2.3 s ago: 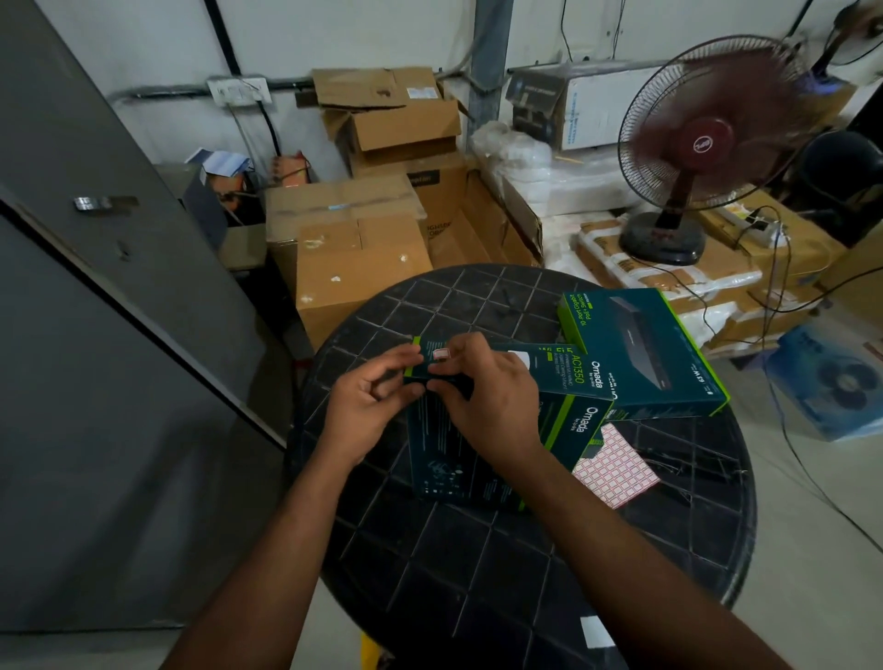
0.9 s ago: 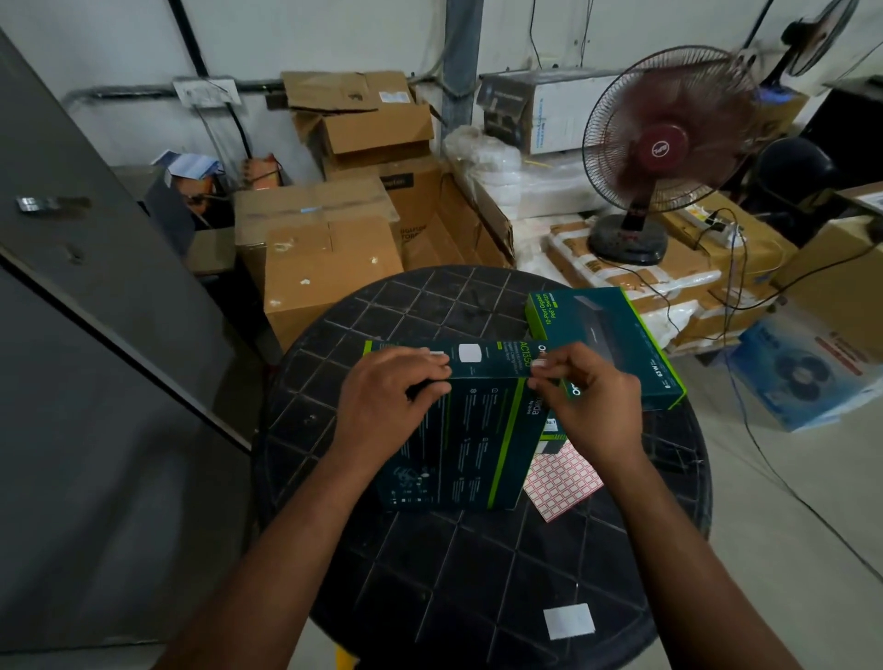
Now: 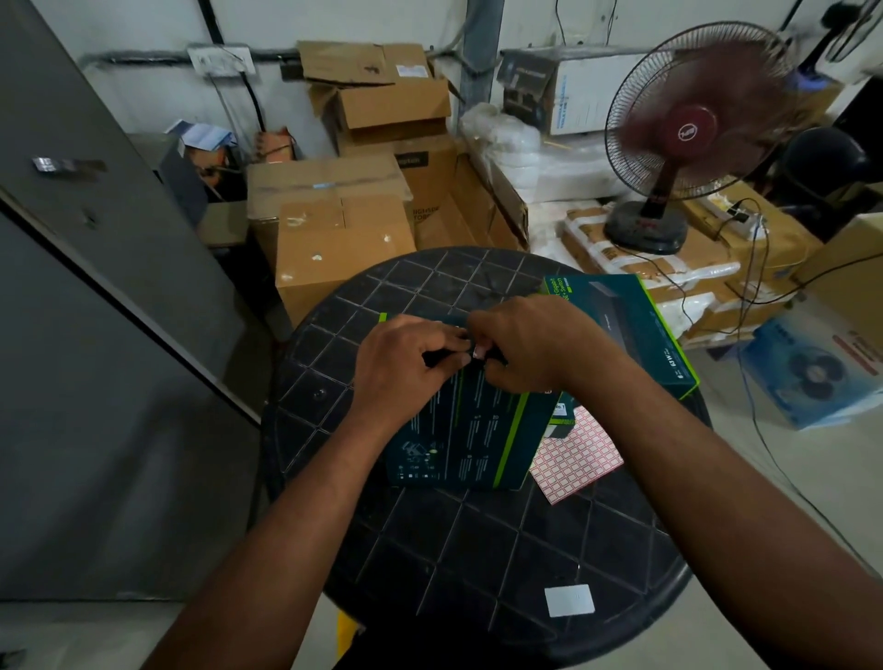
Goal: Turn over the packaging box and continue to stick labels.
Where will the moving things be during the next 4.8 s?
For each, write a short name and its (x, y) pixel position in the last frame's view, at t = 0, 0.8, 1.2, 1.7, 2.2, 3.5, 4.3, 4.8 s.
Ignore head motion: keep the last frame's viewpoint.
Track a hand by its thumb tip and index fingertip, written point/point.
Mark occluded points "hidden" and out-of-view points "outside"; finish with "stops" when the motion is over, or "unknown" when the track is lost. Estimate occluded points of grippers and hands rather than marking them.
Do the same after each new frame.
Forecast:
teal Omada AC1350 Wi-Fi box: (466, 412) (467, 411) (466, 412) (461, 410) (466, 410) (470, 404) (474, 413) (494, 422)
left hand: (467, 358)/(466, 342) (465, 358)/(464, 341) (465, 358)/(466, 340) (467, 363)/(465, 352) (467, 365)/(466, 349) (391, 381)/(392, 369) (523, 403)/(516, 315) (423, 399)/(408, 321)
right hand: (480, 359)/(475, 338) (481, 353)/(481, 347) (475, 342)/(484, 342) (476, 353)/(497, 333) (495, 339)/(494, 336) (564, 374)/(569, 366) (570, 396)/(580, 374) (537, 452)/(537, 348)

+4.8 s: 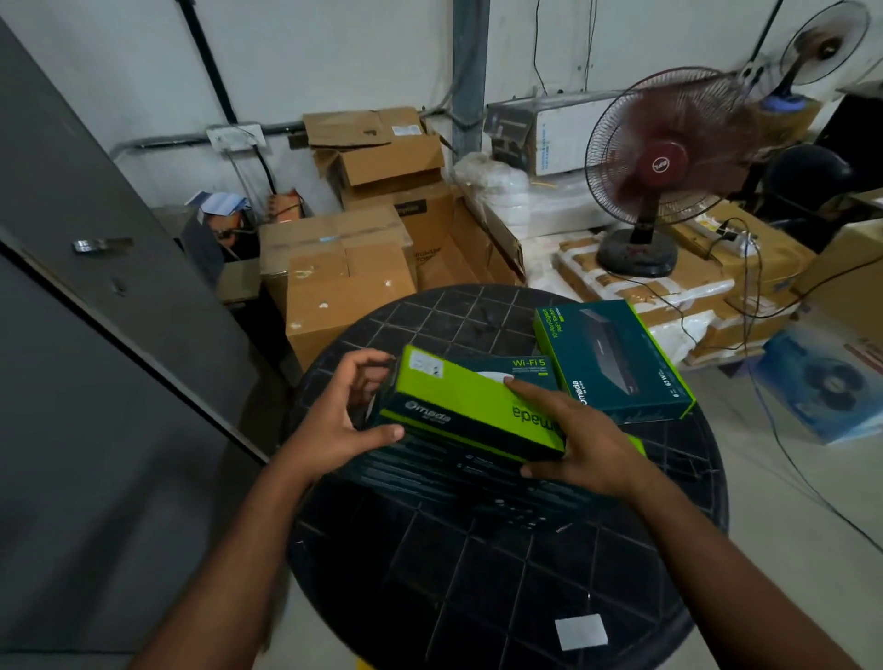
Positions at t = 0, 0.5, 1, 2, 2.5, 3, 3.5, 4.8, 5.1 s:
teal Omada AC1350 Wi-Fi box: (476, 449) (471, 495) (490, 463) (481, 444) (482, 444) (481, 438) (482, 429) (492, 418) (494, 412)
sheet of red-bordered labels: (565, 481) (565, 481) (565, 481) (565, 481) (565, 481) (565, 481) (565, 481) (573, 482) (595, 473)
left hand: (408, 430)/(393, 360) (473, 513)/(478, 444) (446, 477)/(444, 415) (412, 442)/(408, 394) (409, 427)/(414, 407) (405, 409)/(409, 401) (394, 406)/(405, 387) (484, 437)/(473, 370) (488, 435)/(476, 367)
right hand: (521, 476)/(512, 377) (483, 512)/(484, 442) (553, 465)/(570, 385) (425, 429)/(412, 409) (424, 420)/(423, 418) (555, 419)/(562, 399) (573, 410)/(578, 396) (594, 472)/(603, 481) (614, 463)/(618, 464)

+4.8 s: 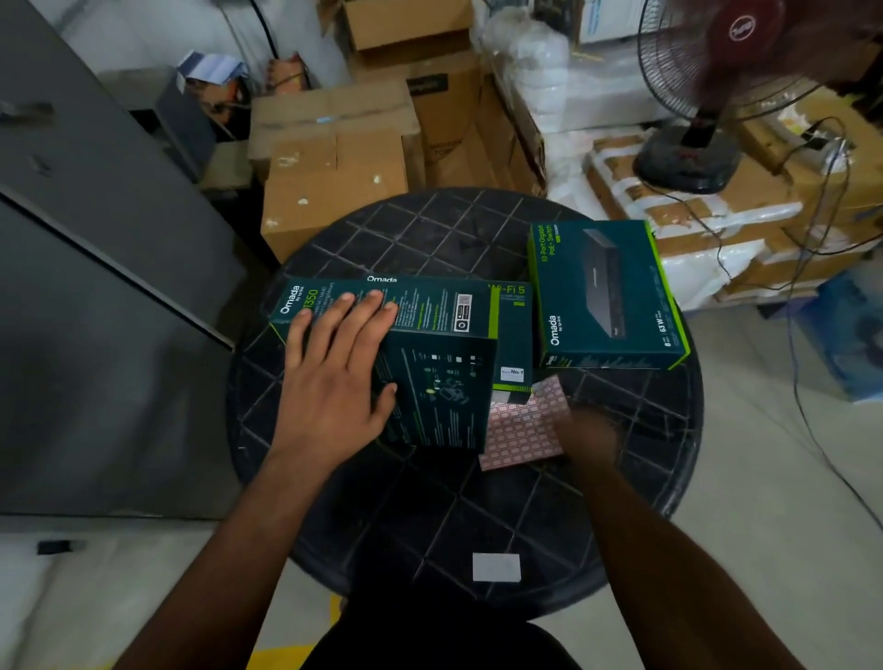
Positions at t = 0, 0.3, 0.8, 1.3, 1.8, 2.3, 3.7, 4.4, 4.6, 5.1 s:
teal Omada AC1350 Wi-Fi box: (400, 362) (404, 355) (378, 364) (330, 374) (352, 373) (345, 369) (357, 375) (399, 353) (395, 354) (393, 359)
sheet of red-bordered labels: (526, 424) (538, 425) (519, 391) (414, 396) (365, 373) (344, 420) (391, 363) (539, 461) (531, 465) (545, 452)
left hand: (390, 381)/(379, 302) (396, 379)/(384, 299) (397, 356)/(402, 299) (376, 330)/(370, 348) (376, 320)/(376, 341) (369, 325)/(383, 327) (383, 337)/(392, 310) (417, 369)/(397, 296) (411, 370)/(395, 294) (406, 382)/(389, 308)
right hand: (554, 416)/(562, 425) (567, 414)/(571, 416) (578, 314)/(581, 312) (458, 314)/(466, 312) (399, 326)/(401, 307) (374, 331)/(392, 306) (466, 330)/(459, 343) (524, 393)/(530, 398) (517, 412)/(525, 417) (504, 469)/(510, 434)

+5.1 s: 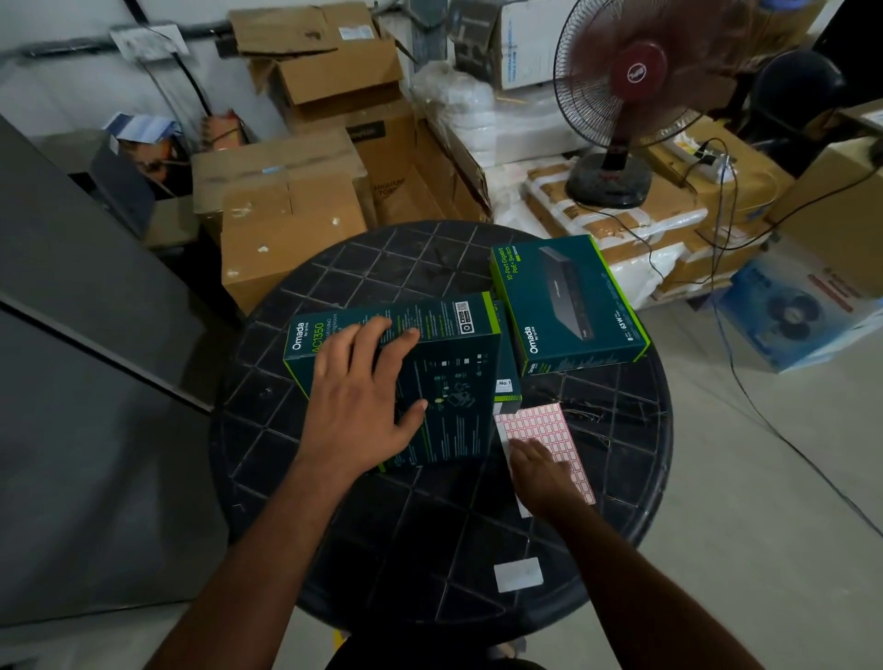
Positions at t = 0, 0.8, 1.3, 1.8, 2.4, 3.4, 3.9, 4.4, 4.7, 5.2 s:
teal Omada AC1350 Wi-Fi box: (407, 380) (402, 389) (380, 404) (384, 410) (386, 402) (387, 402) (388, 403) (383, 400) (385, 399) (391, 395)
sheet of red-bordered labels: (544, 453) (501, 467) stops
small red-bordered label: hidden (548, 335) (398, 372) (398, 372) (398, 372) hidden hidden hidden hidden (405, 349)
left hand: (421, 400)/(397, 332) (420, 388)/(422, 345) (378, 356)/(403, 366) (393, 374)/(405, 389) (391, 364)/(405, 366) (369, 365)/(367, 337) (371, 362)/(369, 334) (370, 355)/(369, 331) (372, 351)/(370, 330) (392, 373)/(368, 351)
right hand: (508, 477)/(507, 443) (558, 341)/(542, 349) (403, 372)/(416, 372) (433, 364)/(420, 371) (405, 375)/(410, 376) (393, 353)/(405, 343) (394, 346)/(394, 330) (399, 337)/(398, 324) (390, 336)/(382, 310) (403, 350)/(410, 312)

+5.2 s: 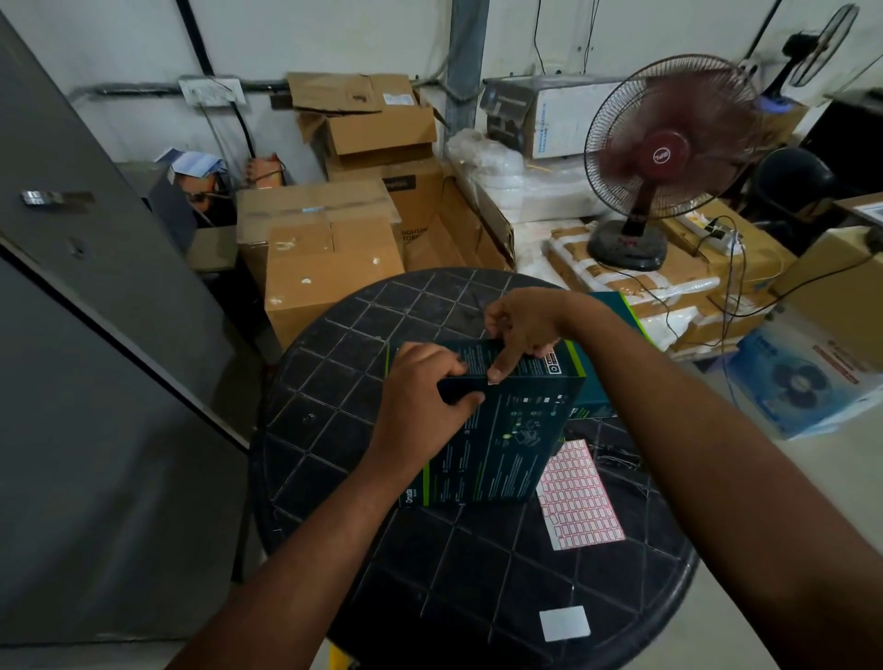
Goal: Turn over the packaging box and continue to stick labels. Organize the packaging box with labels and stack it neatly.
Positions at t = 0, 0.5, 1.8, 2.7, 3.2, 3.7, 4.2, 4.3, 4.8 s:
small red-bordered label: (491, 380) (490, 363) (494, 386) (495, 389) (495, 389) (493, 384) (493, 384) (493, 384) (494, 405)
left hand: (481, 401)/(461, 378) (494, 375)/(460, 363) (469, 394)/(470, 373) (467, 399)/(464, 379) (414, 398)/(413, 379) (402, 394)/(404, 380) (397, 387)/(406, 380) (400, 390)/(407, 377) (389, 393)/(406, 396)
right hand: (492, 380)/(496, 346) (514, 356)/(503, 348) (498, 384)/(505, 381) (517, 391)/(515, 379) (550, 392)/(550, 379) (566, 391)/(568, 377) (577, 392)/(578, 384) (574, 398)/(578, 378) (593, 378)/(544, 396)

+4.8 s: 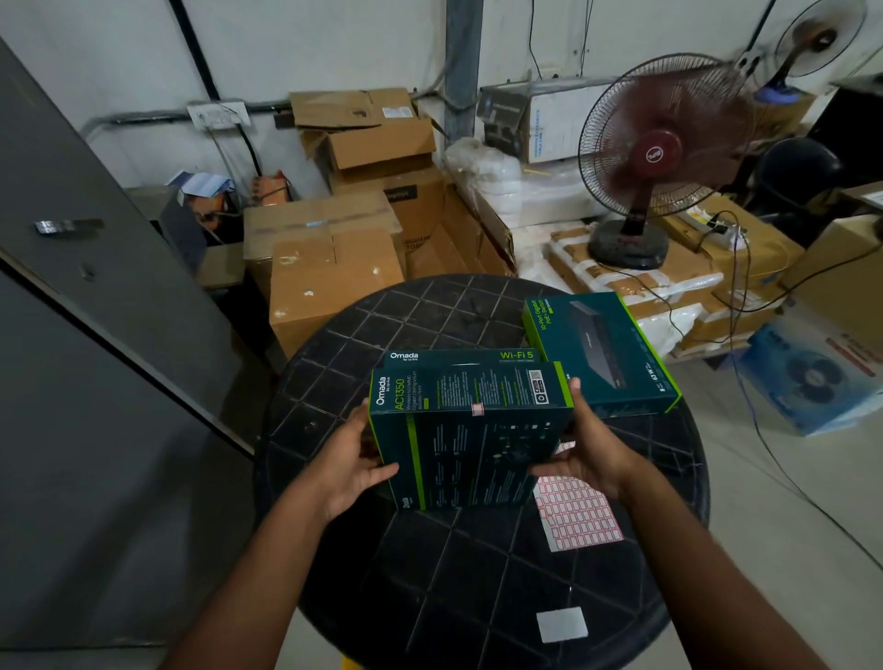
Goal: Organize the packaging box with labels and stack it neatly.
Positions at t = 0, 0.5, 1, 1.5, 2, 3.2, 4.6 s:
teal Omada AC1350 Wi-Fi box: (469, 431) (467, 455) (459, 440) (462, 410) (580, 367) (612, 338) (612, 338)
teal Omada AC1350 Wi-Fi box: (462, 362) (462, 362) (462, 362) (462, 362) (462, 362) (474, 394) (440, 408)
small red-bordered label: (477, 409) (466, 495) hidden hidden hidden hidden hidden
left hand: (374, 399)/(393, 402) (355, 400)/(377, 399) (374, 458)/(413, 419) (410, 466)/(401, 399) (562, 399)/(544, 353) (430, 440)/(419, 421) (432, 395)/(425, 296)
right hand: (571, 379)/(529, 399) (558, 436)/(551, 437) (526, 458)/(497, 427) (480, 462)/(504, 383) (613, 399)/(623, 357) (529, 448)/(539, 422) (513, 455)/(527, 381)

